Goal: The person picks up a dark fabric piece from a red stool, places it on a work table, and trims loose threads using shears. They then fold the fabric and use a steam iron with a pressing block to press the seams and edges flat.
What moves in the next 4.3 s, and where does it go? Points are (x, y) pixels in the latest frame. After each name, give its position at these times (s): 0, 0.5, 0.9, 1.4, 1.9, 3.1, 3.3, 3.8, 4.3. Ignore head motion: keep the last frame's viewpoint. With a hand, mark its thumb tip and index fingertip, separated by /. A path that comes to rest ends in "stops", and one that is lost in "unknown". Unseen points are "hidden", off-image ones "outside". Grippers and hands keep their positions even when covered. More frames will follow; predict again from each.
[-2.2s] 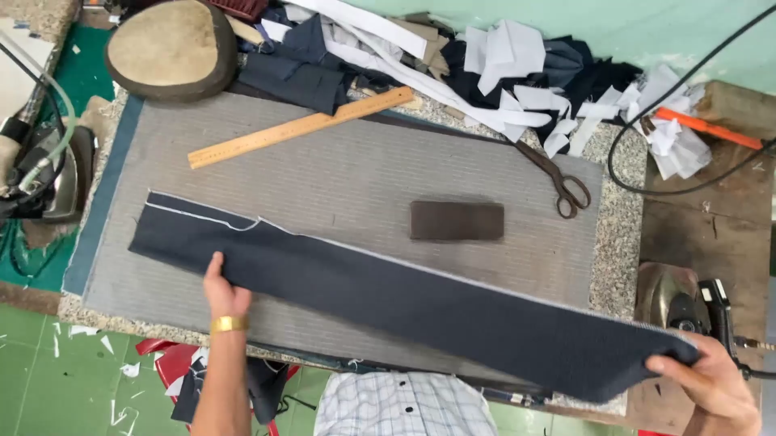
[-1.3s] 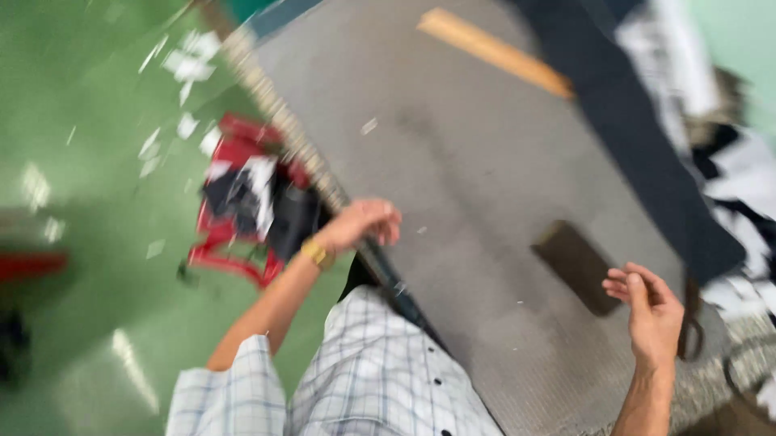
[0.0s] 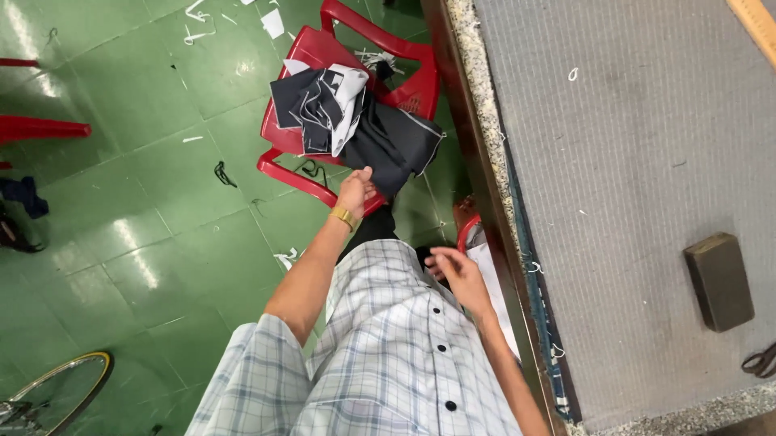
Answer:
pleated dark trouser panel: (394, 145) (388, 145) (392, 135) (416, 169) (431, 183) (601, 122) (622, 148) outside hidden
dark trouser panel with white edging: hidden hidden hidden hidden hidden hidden (479, 100) (638, 223) hidden
pile of small white and dark fabric pieces: (320, 109) (320, 107) (319, 109) (336, 128) stops
left hand: (371, 168)/(373, 174) (365, 161)/(368, 172) (358, 140)/(355, 153) (366, 149)/(358, 127) (348, 115)/(363, 99) unknown
right hand: (440, 257)/(431, 250) (380, 214)/(404, 187) (400, 184)/(400, 181) (439, 164)/(428, 170) (437, 162)/(431, 149) (680, 155)/(666, 147) (713, 157)/(691, 151) outside unknown

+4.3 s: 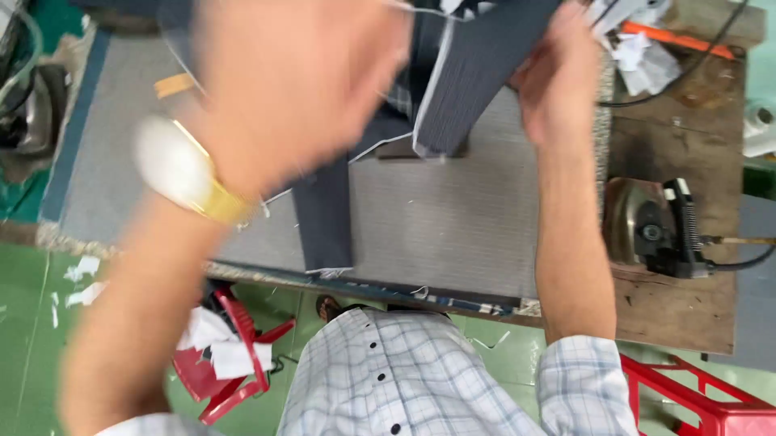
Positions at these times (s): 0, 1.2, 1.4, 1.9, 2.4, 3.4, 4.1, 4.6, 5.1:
dark trouser panel with white edging: hidden (318, 190) (319, 188) (318, 190) (316, 190) (315, 192) hidden hidden outside
large metal shears: hidden (488, 255) (455, 275) (449, 272) (442, 251) (497, 253) (539, 212) (550, 203) (521, 168)

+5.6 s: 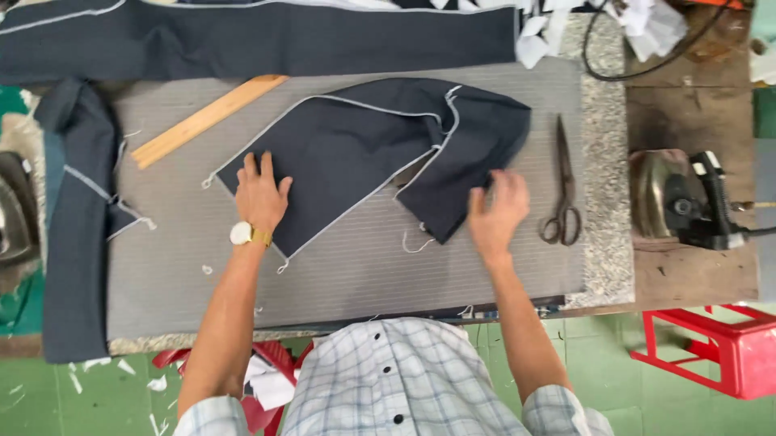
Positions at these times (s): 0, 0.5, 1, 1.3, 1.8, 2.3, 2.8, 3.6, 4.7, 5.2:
pleated dark trouser panel: (370, 139) (370, 139) (370, 139) (372, 145) (325, 239) (327, 245) (330, 228) (328, 129) (337, 204) (337, 204)
large metal shears: (565, 194) (588, 144) (612, 136) (612, 136) (612, 136) (612, 136) (612, 136) (612, 136) (568, 132) (581, 161)
dark rectangular pressing block: (407, 174) (407, 174) (407, 174) (407, 174) (407, 174) (476, 93) stops
left hand: (289, 180)/(265, 154) (374, 182)/(353, 158) (358, 186)/(335, 164) (335, 189)/(318, 168) (170, 249)/(152, 234) (306, 266)/(303, 239) (336, 248)/(332, 247) (148, 158)/(160, 117) (395, 296)/(376, 292) (397, 295)/(394, 302)
right hand: (478, 185)/(491, 169) (549, 159)/(566, 143) (454, 158)/(463, 128) (463, 178)/(462, 174) (490, 204)/(489, 178) (461, 130)/(465, 100) (438, 277)/(437, 269) (555, 117)/(550, 110) (558, 172)/(559, 159) (593, 193)/(597, 175)

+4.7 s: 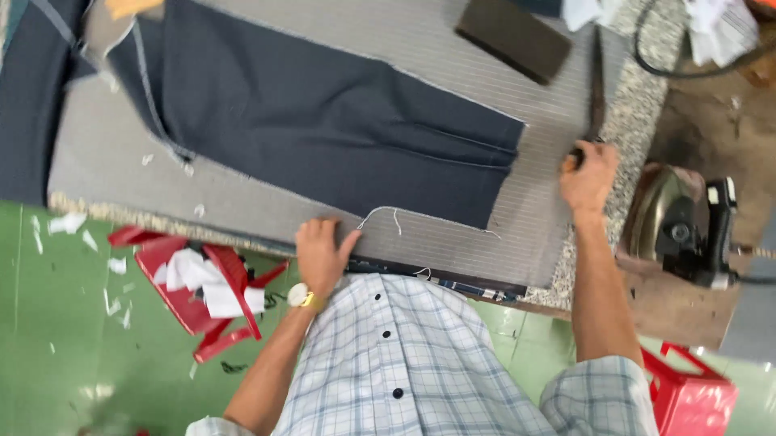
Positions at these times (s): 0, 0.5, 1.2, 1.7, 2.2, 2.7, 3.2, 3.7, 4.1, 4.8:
large metal shears: (597, 109) (601, 141) (456, 254) (431, 237) (397, 231) (276, 195) (250, 186) (282, 187) (335, 178) (585, 150)
left hand: (357, 232)/(339, 223) (359, 231)/(354, 238) (361, 233)/(357, 234) (360, 233)/(355, 234) (245, 232)/(243, 242) (181, 180)/(182, 183) (174, 186)/(177, 192) (67, 199)/(57, 196) (159, 99)/(129, 84) (160, 114)/(152, 99)
right hand: (571, 156)/(576, 142) (598, 185)/(610, 166) (487, 278)/(478, 259) (457, 267)/(455, 241) (422, 261)/(414, 237) (294, 217)/(302, 194) (266, 208)/(265, 188) (298, 214)/(306, 195) (350, 216)/(354, 195) (562, 180)/(588, 174)

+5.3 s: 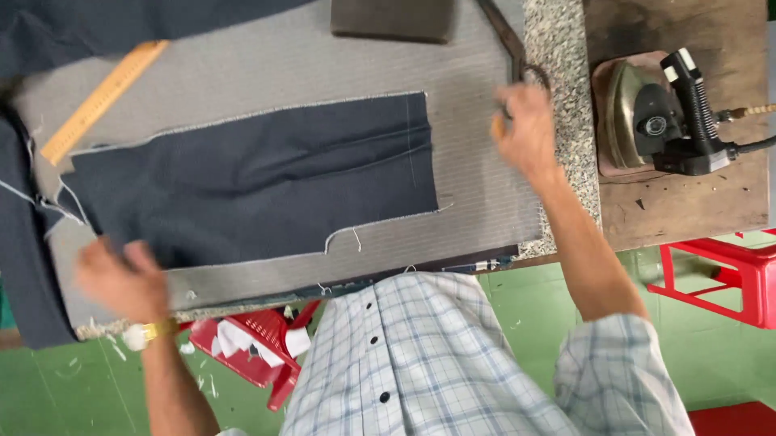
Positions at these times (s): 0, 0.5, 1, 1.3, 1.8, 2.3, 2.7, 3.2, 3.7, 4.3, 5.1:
pleated dark trouser panel: (249, 188) (253, 189) (265, 195) (248, 197) stops
steam iron with black handle and hose: (661, 119) (661, 119) (661, 119) (661, 119) (661, 119) (659, 111) (663, 118) (589, 172) (498, 177) (481, 186) (456, 196)
left hand: (141, 248)/(111, 241) (287, 243)/(287, 239) (304, 268)/(291, 263) (332, 232)/(306, 210) (384, 223)/(371, 155) (424, 210)/(421, 145) (427, 214)/(419, 146) (429, 213)/(420, 146) (431, 216)/(418, 146) (426, 220)/(417, 147) (358, 233)/(326, 179)
right hand: (497, 123)/(493, 102) (426, 213)/(427, 211) (435, 243)/(438, 241) (426, 211)/(428, 174) (419, 217)/(422, 142) (636, 109)/(694, 62) (648, 87)/(662, 82) (550, 169)/(566, 143) (456, 194)/(459, 173) (438, 207)/(442, 190) (414, 216)/(421, 205)

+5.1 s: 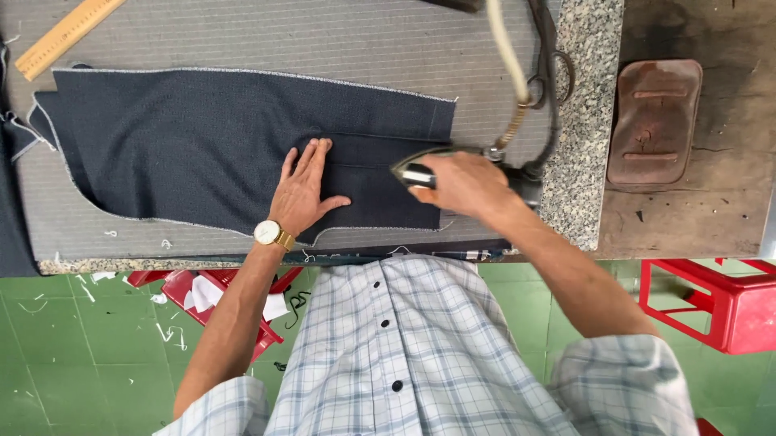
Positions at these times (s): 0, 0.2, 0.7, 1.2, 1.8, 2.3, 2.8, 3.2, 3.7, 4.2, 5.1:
dark rectangular pressing block: (458, 5) (458, 5) (458, 5) (458, 5) (458, 5) (458, 5) (458, 5) outside outside (118, 158) (302, 164)
steam iron with black handle and hose: (458, 179) (477, 180) (413, 171) (384, 170) (357, 164) (332, 161) (319, 163) (326, 172) (316, 159) (307, 168) (443, 175)
left hand: (352, 202)/(325, 139) (355, 193)/(337, 137) (350, 197)/(335, 134) (324, 201)/(313, 133) (297, 198)/(283, 134) (290, 199)/(280, 132) (316, 43)/outside (413, 5)/outside (205, 66)/(169, 19) (155, 205)/(97, 149) (297, 192)/(300, 136)
right hand: (414, 192)/(423, 182) (439, 192)/(453, 182) (372, 185)/(385, 175) (342, 185)/(358, 171) (311, 182)/(330, 168) (282, 183)/(299, 165) (261, 191)/(277, 174) (267, 198)/(283, 173) (253, 187)/(278, 171) (255, 186)/(275, 174) (393, 187)/(410, 177)

